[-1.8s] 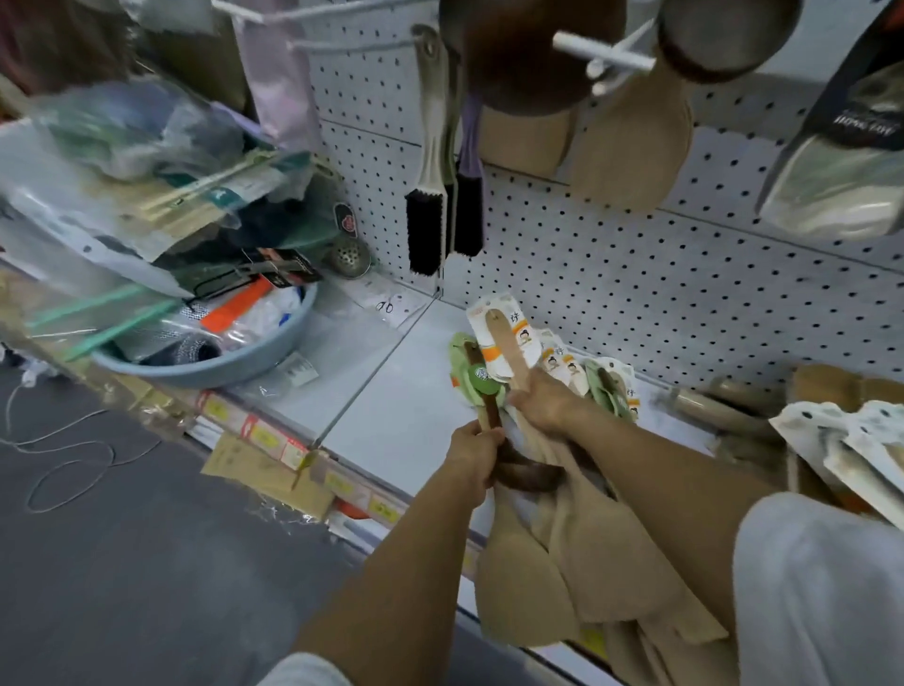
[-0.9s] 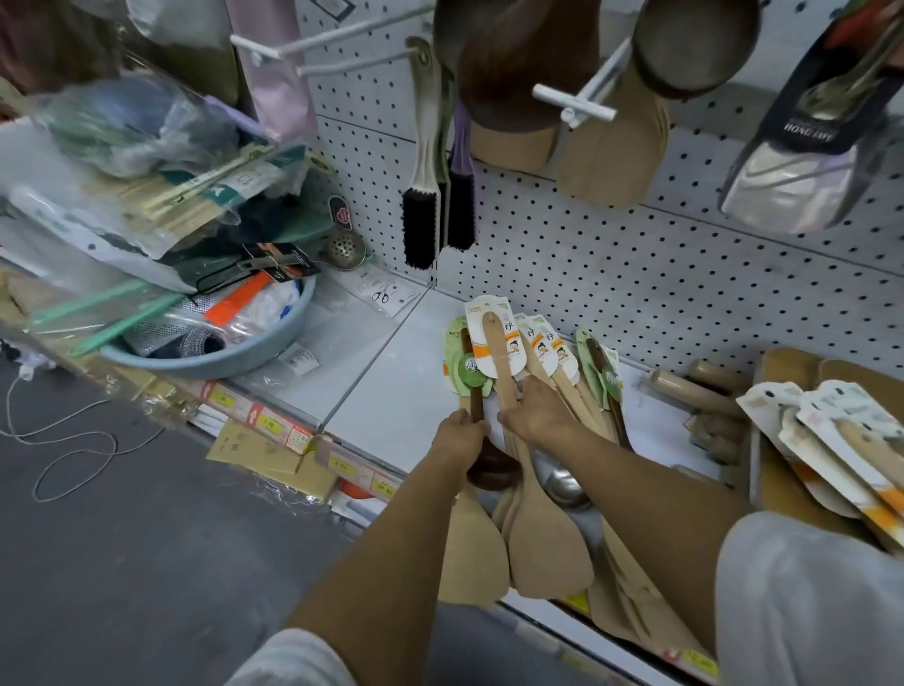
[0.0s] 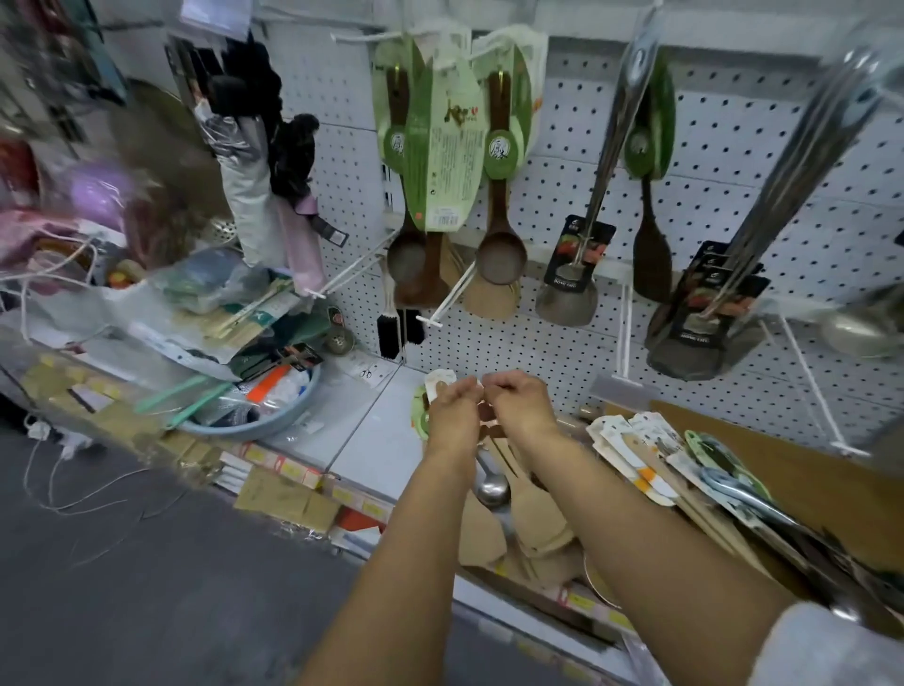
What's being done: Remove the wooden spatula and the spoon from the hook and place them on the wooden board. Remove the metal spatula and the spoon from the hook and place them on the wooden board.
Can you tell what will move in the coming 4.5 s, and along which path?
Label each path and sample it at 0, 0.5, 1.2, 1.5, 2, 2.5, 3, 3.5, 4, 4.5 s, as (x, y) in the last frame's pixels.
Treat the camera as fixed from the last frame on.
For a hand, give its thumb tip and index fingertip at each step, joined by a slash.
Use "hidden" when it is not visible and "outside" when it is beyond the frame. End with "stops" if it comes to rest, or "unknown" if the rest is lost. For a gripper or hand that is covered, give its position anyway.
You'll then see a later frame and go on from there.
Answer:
metal spatula with black label: (590, 219) (590, 219) (590, 219) (588, 234) (574, 265) (544, 308) (513, 344) (434, 339) (384, 335) (392, 334)
dark wooden spatula with reversed green tag: (441, 198) (441, 198) (441, 198) (441, 198) (441, 198) (441, 198) (441, 198) (441, 198) (480, 235) (471, 257)
left hand: (477, 394)/(479, 381) (533, 300)/(540, 284) (500, 233)/(504, 224) (498, 239)/(505, 231) (513, 261)/(518, 253) (568, 289)/(572, 271) (559, 325)/(576, 325) (426, 295)/(437, 309) (338, 272)/(350, 287) (334, 255)/(348, 266)
right hand: (485, 386)/(475, 383) (552, 307)/(541, 294) (595, 221)/(625, 195) (584, 179)/(604, 166) (585, 191)/(578, 207) (567, 238)/(571, 263) (581, 253)/(557, 290) (463, 284)/(446, 285) (417, 243)/(436, 223) (391, 251)/(391, 241)

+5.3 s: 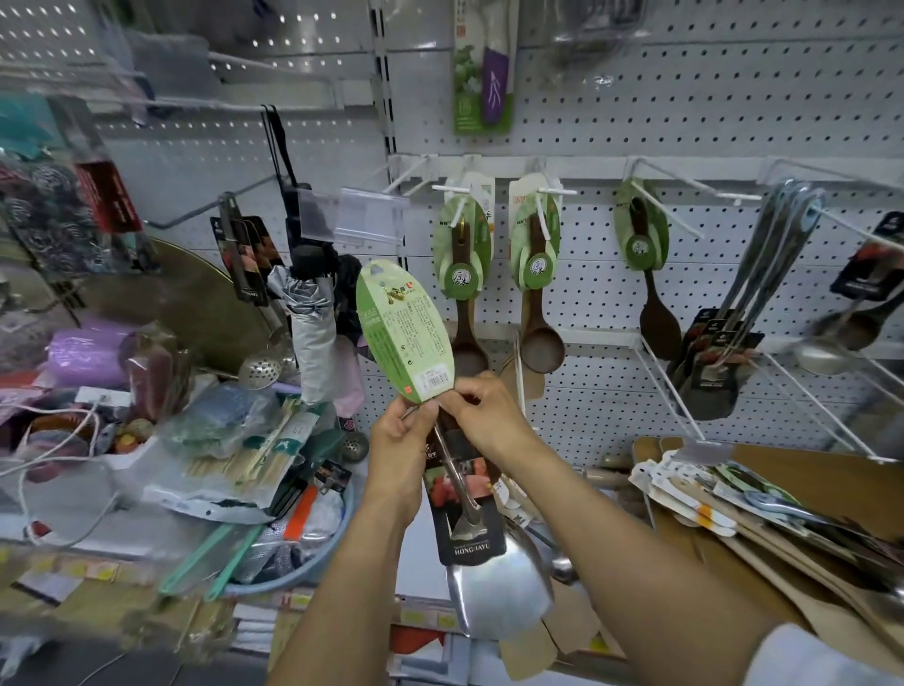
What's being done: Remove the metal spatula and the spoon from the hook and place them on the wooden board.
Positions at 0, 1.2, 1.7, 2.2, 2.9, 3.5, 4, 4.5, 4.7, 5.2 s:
metal spatula with black label: (449, 467) (451, 445) (471, 484) (517, 549) (558, 610) (546, 534) (544, 541) (549, 537) (543, 534) (543, 534)
dark wooden spatula with reversed green tag: (427, 375) (432, 357) (455, 395) (477, 455) (512, 547) (528, 503) stops
dark wooden ladle with green tag: (535, 283) (537, 296) (544, 344) (544, 412) (578, 537) (558, 508) stops
left hand: (436, 405)/(437, 379) (442, 385)/(444, 374) (462, 427)/(467, 412) (495, 486)/(503, 480) (532, 566)/(536, 568) (534, 518)/(534, 515) (548, 532)/(540, 529) (544, 524)/(542, 521) (531, 515)/(528, 508) (488, 427)/(477, 413)
right hand: (438, 390)/(427, 390) (526, 305)/(530, 309) (534, 357)/(541, 359) (550, 424)/(552, 412) (580, 552)/(592, 562) (567, 518)/(573, 524) (566, 517)/(575, 515) (571, 508)/(570, 510) (569, 490)/(562, 485) (571, 414)/(562, 408)

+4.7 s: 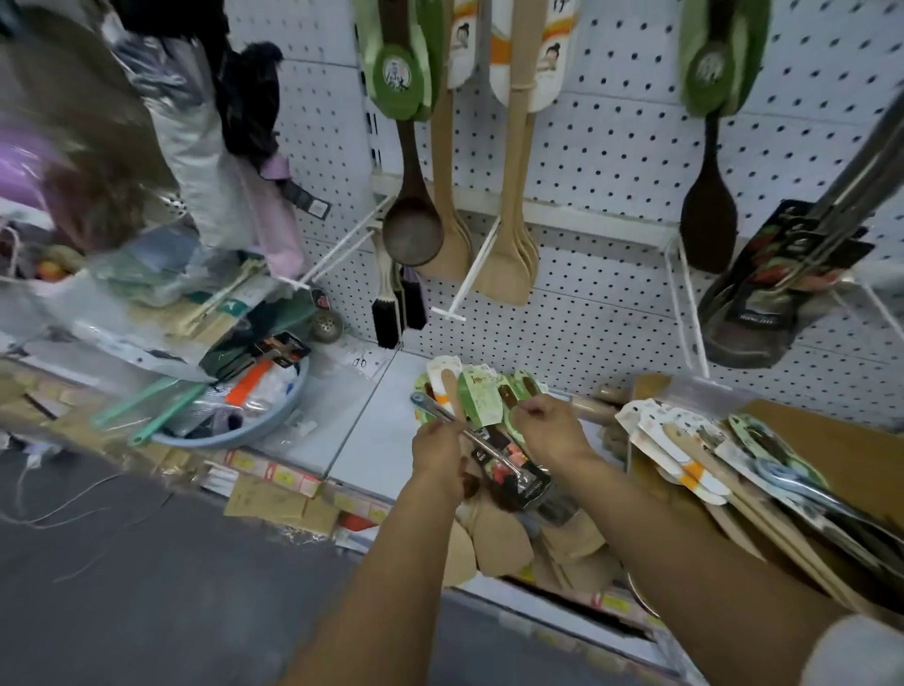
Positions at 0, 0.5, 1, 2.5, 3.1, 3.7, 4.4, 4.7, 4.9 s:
dark wooden ladle with green tag: (404, 120) (404, 120) (434, 163) (466, 230) (645, 353) outside outside outside outside
left hand: (465, 429)/(464, 421) (394, 305)/(389, 285) (405, 162)/(365, 132) (410, 227)/(426, 219) (810, 463)/(819, 456) outside outside outside outside
right hand: (516, 411)/(514, 403) (515, 306)/(506, 297) (529, 226)/(521, 211) (485, 269)/(456, 285) (884, 624)/(832, 593) outside outside outside outside

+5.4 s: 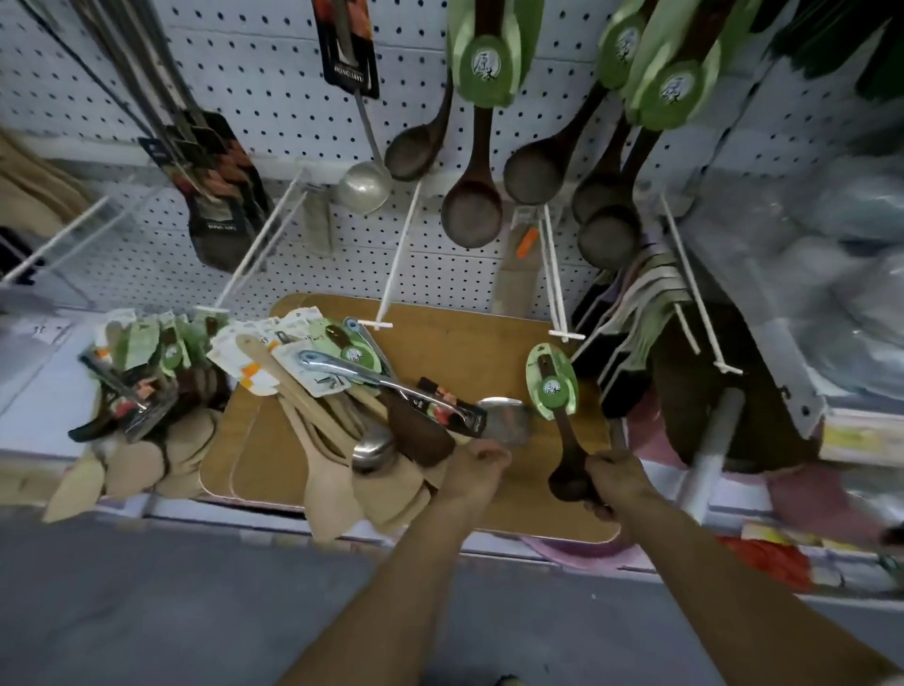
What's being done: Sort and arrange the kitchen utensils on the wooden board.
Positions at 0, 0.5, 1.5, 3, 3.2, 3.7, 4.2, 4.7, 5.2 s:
dark wooden ladle with green tag: (562, 420) (557, 416) (539, 403) stops
metal spatula with black label: (424, 397) (424, 397) (406, 390) (381, 391) (351, 409) (321, 449) (350, 453) (400, 462) (377, 461)
metal ladle with black label: (362, 429) (362, 429) (362, 429) hidden hidden (347, 412) (416, 401) (510, 417) (503, 412)
left hand: (504, 461)/(514, 457) (507, 468)/(519, 462) (363, 391)/(374, 380) (319, 370)/(320, 372) (332, 383)/(340, 381) (307, 425)/(305, 420) (342, 428)/(337, 421) (398, 440)/(399, 434) (374, 439)/(372, 432)
right hand: (596, 469)/(587, 465) (583, 466)/(579, 460) (420, 396)/(417, 383) (341, 350)/(342, 359) (319, 361)/(317, 369) (339, 436)/(380, 407) (421, 441)/(410, 431) (524, 456)/(527, 455) (505, 442)/(507, 442)

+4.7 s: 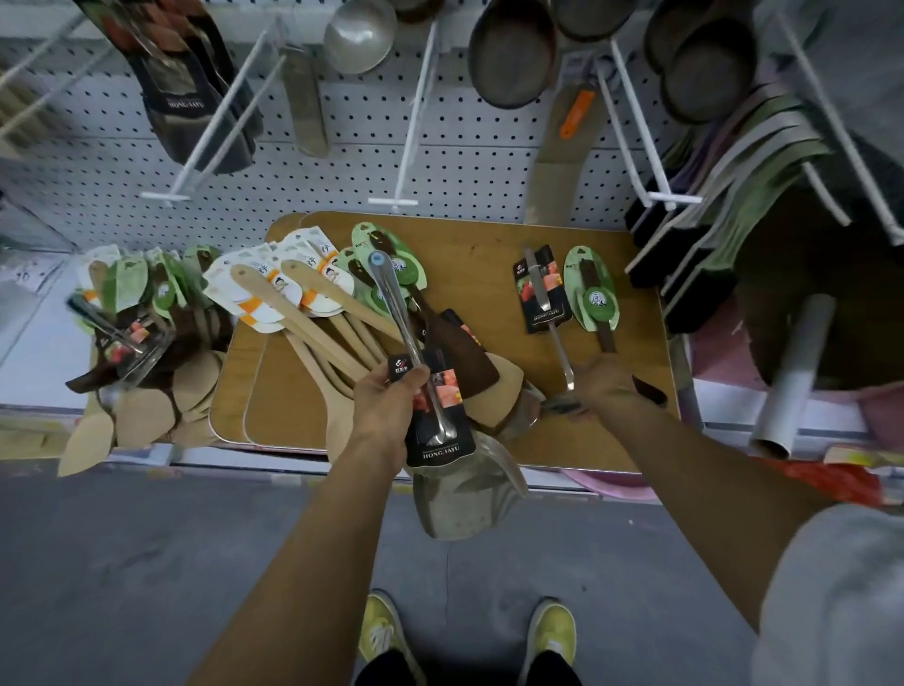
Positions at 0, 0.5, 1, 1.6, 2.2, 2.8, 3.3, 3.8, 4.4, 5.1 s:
metal spatula with black label: (431, 396) (402, 394) (342, 395) (288, 390) (264, 393) (251, 391) (169, 400) outside outside outside
bunch of light wooden spatulas: (353, 371) (353, 371) (353, 371) (353, 371) (379, 373) (367, 344) (266, 344) (47, 388) outside outside
left hand: (428, 370)/(428, 362) (399, 370)/(396, 362) (339, 371)/(335, 364) (283, 369)/(283, 361) (260, 372)/(262, 365) (238, 371)/(241, 361) (150, 382)/(155, 373) outside outside outside
right hand: (574, 383)/(576, 382) (552, 368)/(552, 368) (420, 331)/(448, 318) (428, 329)/(433, 320) (352, 369)/(369, 352) (335, 350)/(337, 355) (228, 350)/(222, 356) outside/(2, 412) outside outside

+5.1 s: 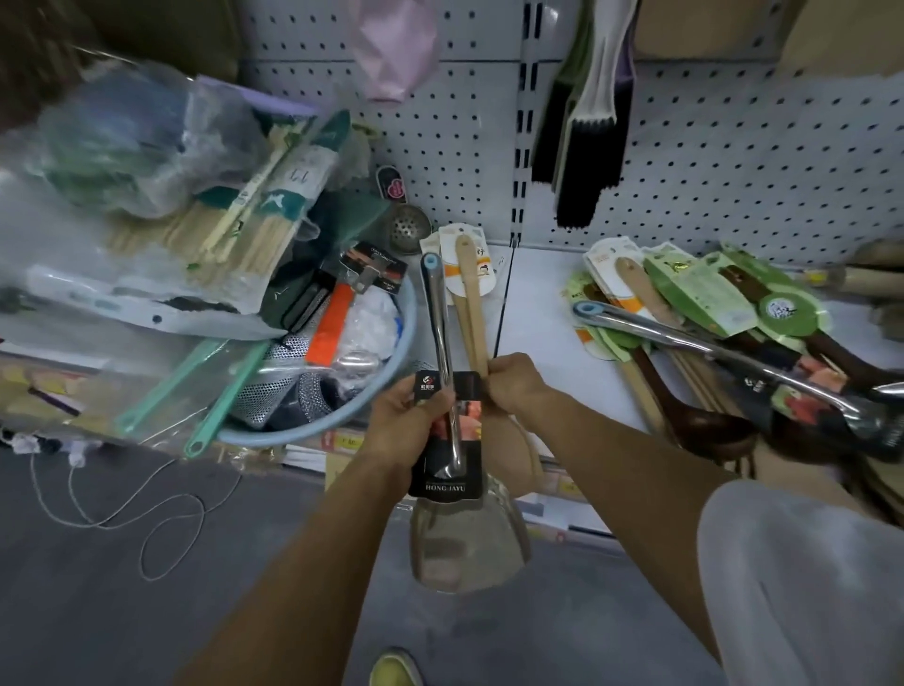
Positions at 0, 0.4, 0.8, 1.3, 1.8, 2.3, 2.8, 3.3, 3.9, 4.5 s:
dark ladle and light spatula bunch: (671, 410) (671, 410) (671, 410) (671, 410) (671, 410) (671, 410) (671, 410) (671, 410) (671, 410) (692, 418)
metal spatula with black label: (791, 382) (791, 382) (791, 382) (791, 382) (791, 382) (805, 384) (640, 354) (586, 385) (620, 385) (620, 385)
metal spatula with black label: (452, 417) (575, 404) (589, 387) (590, 377) stops
left hand: (453, 395)/(453, 389) (571, 380)/(569, 376) (581, 363)/(566, 355) (645, 380)/(614, 351) (842, 442)/(812, 431) outside/(902, 440) (661, 465)/(668, 415) (571, 462)/(562, 445) (740, 451)/(727, 418) (761, 451)/(768, 424)
right hand: (475, 385)/(472, 388) (619, 373)/(599, 370) (664, 358)/(642, 355) (702, 362)/(677, 358) outside/(879, 350) outside/(901, 377) (805, 372)/(798, 403) (744, 426)/(737, 439) (814, 420)/(802, 413) (769, 434)/(822, 377)

